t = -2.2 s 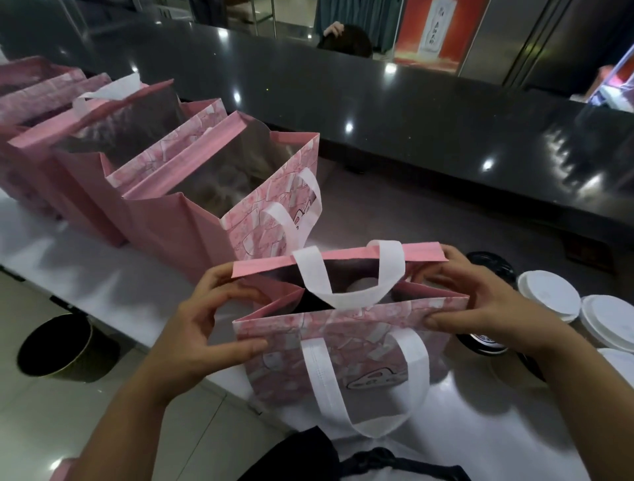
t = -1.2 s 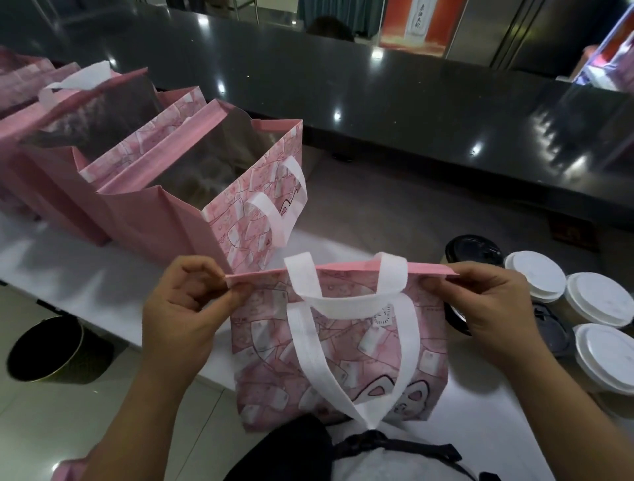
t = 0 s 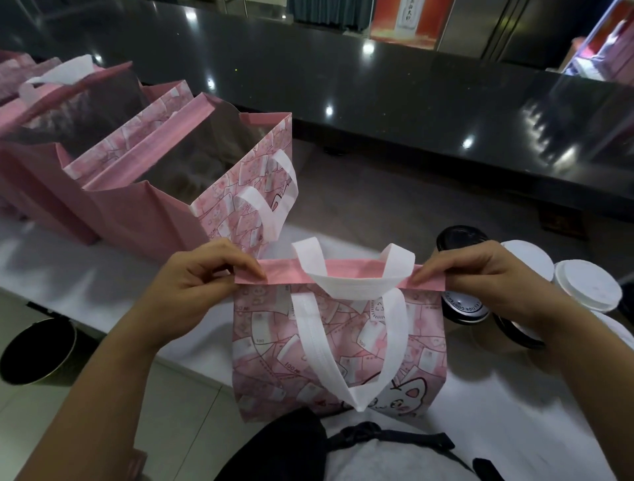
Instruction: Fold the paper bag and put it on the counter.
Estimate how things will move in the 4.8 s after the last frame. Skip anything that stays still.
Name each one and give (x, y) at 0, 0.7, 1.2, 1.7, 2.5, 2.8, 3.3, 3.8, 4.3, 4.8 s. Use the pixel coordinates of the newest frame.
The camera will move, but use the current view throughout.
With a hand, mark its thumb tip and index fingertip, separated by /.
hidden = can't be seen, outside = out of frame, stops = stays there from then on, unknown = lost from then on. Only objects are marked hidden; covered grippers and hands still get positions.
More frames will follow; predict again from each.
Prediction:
pink paper bag with white handles: (340, 337) (341, 359) (338, 358) (343, 346) (346, 353) (350, 351) (348, 352) (350, 348) (343, 322) (342, 299)
left hand: (245, 279)/(263, 274) (303, 335)/(316, 305) (296, 337)/(306, 323) (247, 320)/(263, 303) (314, 337)/(324, 280) (330, 299)/(357, 278) (330, 303)/(351, 293) (267, 319)/(296, 275) (281, 355)/(273, 252) (274, 319)/(285, 283)
right hand: (434, 282)/(416, 282) (396, 337)/(381, 311) (389, 328)/(386, 335) (445, 320)/(422, 316) (400, 329)/(381, 304) (402, 333)/(376, 307) (415, 316)/(403, 308) (460, 315)/(430, 297) (415, 246)/(404, 237) (455, 281)/(445, 257)

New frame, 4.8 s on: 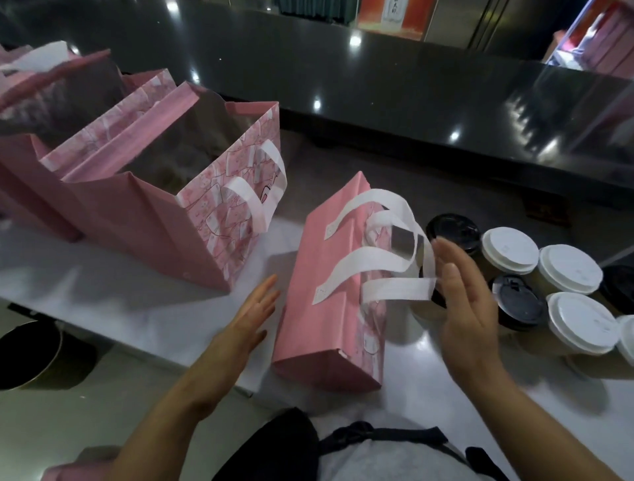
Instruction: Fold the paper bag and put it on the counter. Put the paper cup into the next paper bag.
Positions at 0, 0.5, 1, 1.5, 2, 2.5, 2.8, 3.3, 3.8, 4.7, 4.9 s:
pink paper bag with white handles: (334, 288) (338, 286) (344, 282) (388, 201) (500, 119) (528, 107) (531, 85) (590, 96) (596, 90) stops
left hand: (265, 308)/(276, 274) (286, 292)/(292, 279) (304, 295)/(306, 268) (338, 258)/(310, 179) (494, 62)/(468, 51) (567, 63)/(523, 32) (574, 51)/(526, 44) outside/(621, 53) outside/(605, 56) (275, 211)/(226, 132) (198, 232)/(158, 159)
right hand: (445, 266)/(435, 243) (396, 315)/(392, 296) (395, 296)/(369, 287) (501, 261)/(462, 190) (573, 141)/outside (625, 100)/outside (624, 93)/(631, 72) outside outside (357, 210)/(352, 127) (247, 213)/(230, 137)

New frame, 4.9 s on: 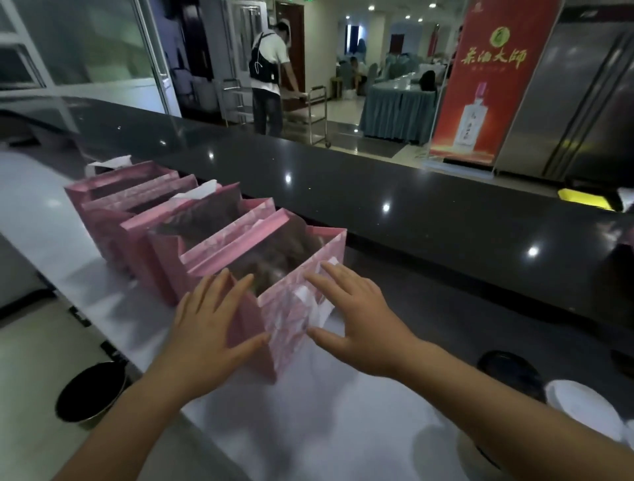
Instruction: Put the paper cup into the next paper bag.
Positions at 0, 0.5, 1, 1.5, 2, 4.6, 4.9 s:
pink paper bag with white handles: (272, 293) (301, 301) (347, 358) (361, 377) (386, 386) (377, 377) (370, 373)
brown cardboard cup holder: hidden (260, 295) (319, 337) (333, 338) (341, 361) (345, 358) (372, 368)
left hand: (265, 334)/(251, 272) (239, 306)/(246, 280) (304, 316)/(304, 285) (326, 307)/(327, 284) (301, 292)/(305, 282) (312, 288)/(324, 278) (327, 301)/(333, 274)
right hand: (303, 326)/(303, 267) (300, 307)/(295, 300) (389, 353)/(385, 360) (363, 346)/(357, 348) (368, 401)/(352, 394) (380, 390)/(351, 370) (377, 312)/(364, 288)

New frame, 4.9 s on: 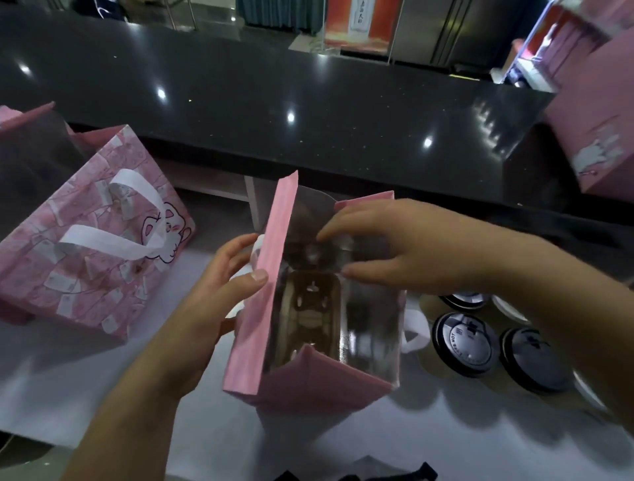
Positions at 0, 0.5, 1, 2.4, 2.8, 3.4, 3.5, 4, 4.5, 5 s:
pink paper bag with white handles: (319, 303) (315, 310) (340, 317) (372, 325) (375, 322) (377, 319) (377, 319) (371, 323) (369, 327) (373, 329)
paper cup with black lid: (462, 300) (462, 300) (471, 288) (344, 288) (353, 287) (352, 291) (352, 291) (360, 290) stops
paper cup with black lid: (461, 345) (461, 345) (461, 345) (461, 345) (461, 345) (461, 345) (461, 345) (461, 345) (461, 345) (474, 360)
left hand: (269, 279)/(266, 233) (302, 290)/(291, 213) (320, 316)/(310, 234) (305, 290)/(309, 243) (304, 286)/(310, 241) (313, 295)/(315, 245) (314, 297)/(319, 248) (314, 294)/(319, 246) (316, 299)/(332, 257) (327, 304)/(336, 261)
right hand: (342, 274)/(315, 242) (466, 301)/(468, 265) (444, 305)/(446, 251) (352, 299)/(328, 257) (362, 293)/(333, 250) (361, 299)/(331, 264) (361, 300)/(331, 265) (358, 289)/(334, 251) (497, 360)/(484, 298) (457, 378)/(451, 314)

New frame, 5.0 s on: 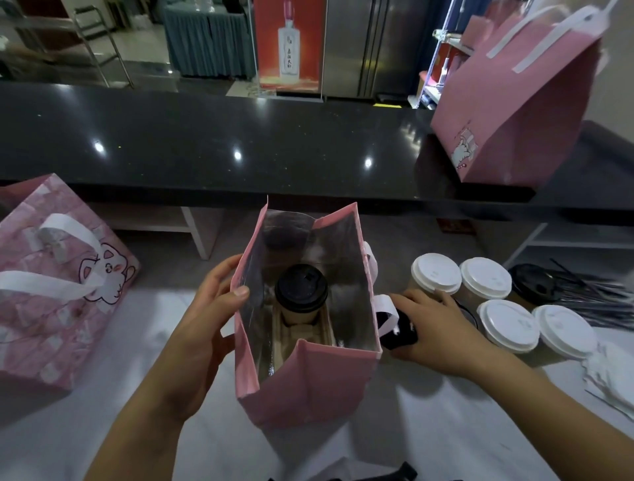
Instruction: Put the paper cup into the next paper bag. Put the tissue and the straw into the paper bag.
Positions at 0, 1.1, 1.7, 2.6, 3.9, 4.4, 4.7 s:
pink paper bag with white handles: (307, 319) (327, 324) (331, 318) (330, 315) (264, 305) stops
paper cup with black lid: (398, 330) (290, 294) (284, 344) (289, 349) hidden hidden hidden
left hand: (247, 294)/(255, 260) (247, 294)/(260, 262) (235, 294)/(248, 260) (235, 293)/(247, 261) outside outside outside
right hand: (386, 348)/(376, 296) (294, 325)/(263, 262) (300, 336)/(259, 316) (302, 344)/(275, 334) outside outside outside

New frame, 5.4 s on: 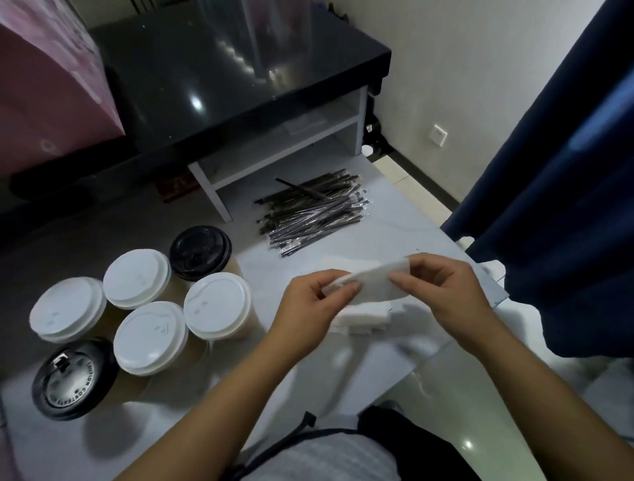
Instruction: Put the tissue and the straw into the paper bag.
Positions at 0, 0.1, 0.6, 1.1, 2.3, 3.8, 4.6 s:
white tissue: (369, 283) (369, 286) (411, 277) (429, 298) (414, 270) (404, 281) (364, 307)
white tissue: hidden hidden (347, 291) (353, 285) (363, 319) (372, 302) (350, 305)
left hand: (355, 285)/(360, 285) (350, 278)/(356, 281) (339, 301)/(343, 282) (364, 326)/(364, 306) (339, 298)/(348, 292) (352, 315)/(320, 253) (329, 311)/(328, 295)
right hand: (392, 279)/(387, 271) (393, 288)/(383, 277) (433, 268)/(437, 285) (430, 335)/(423, 326) (431, 272)/(421, 287) (396, 286)/(379, 283) (385, 248)/(379, 246)

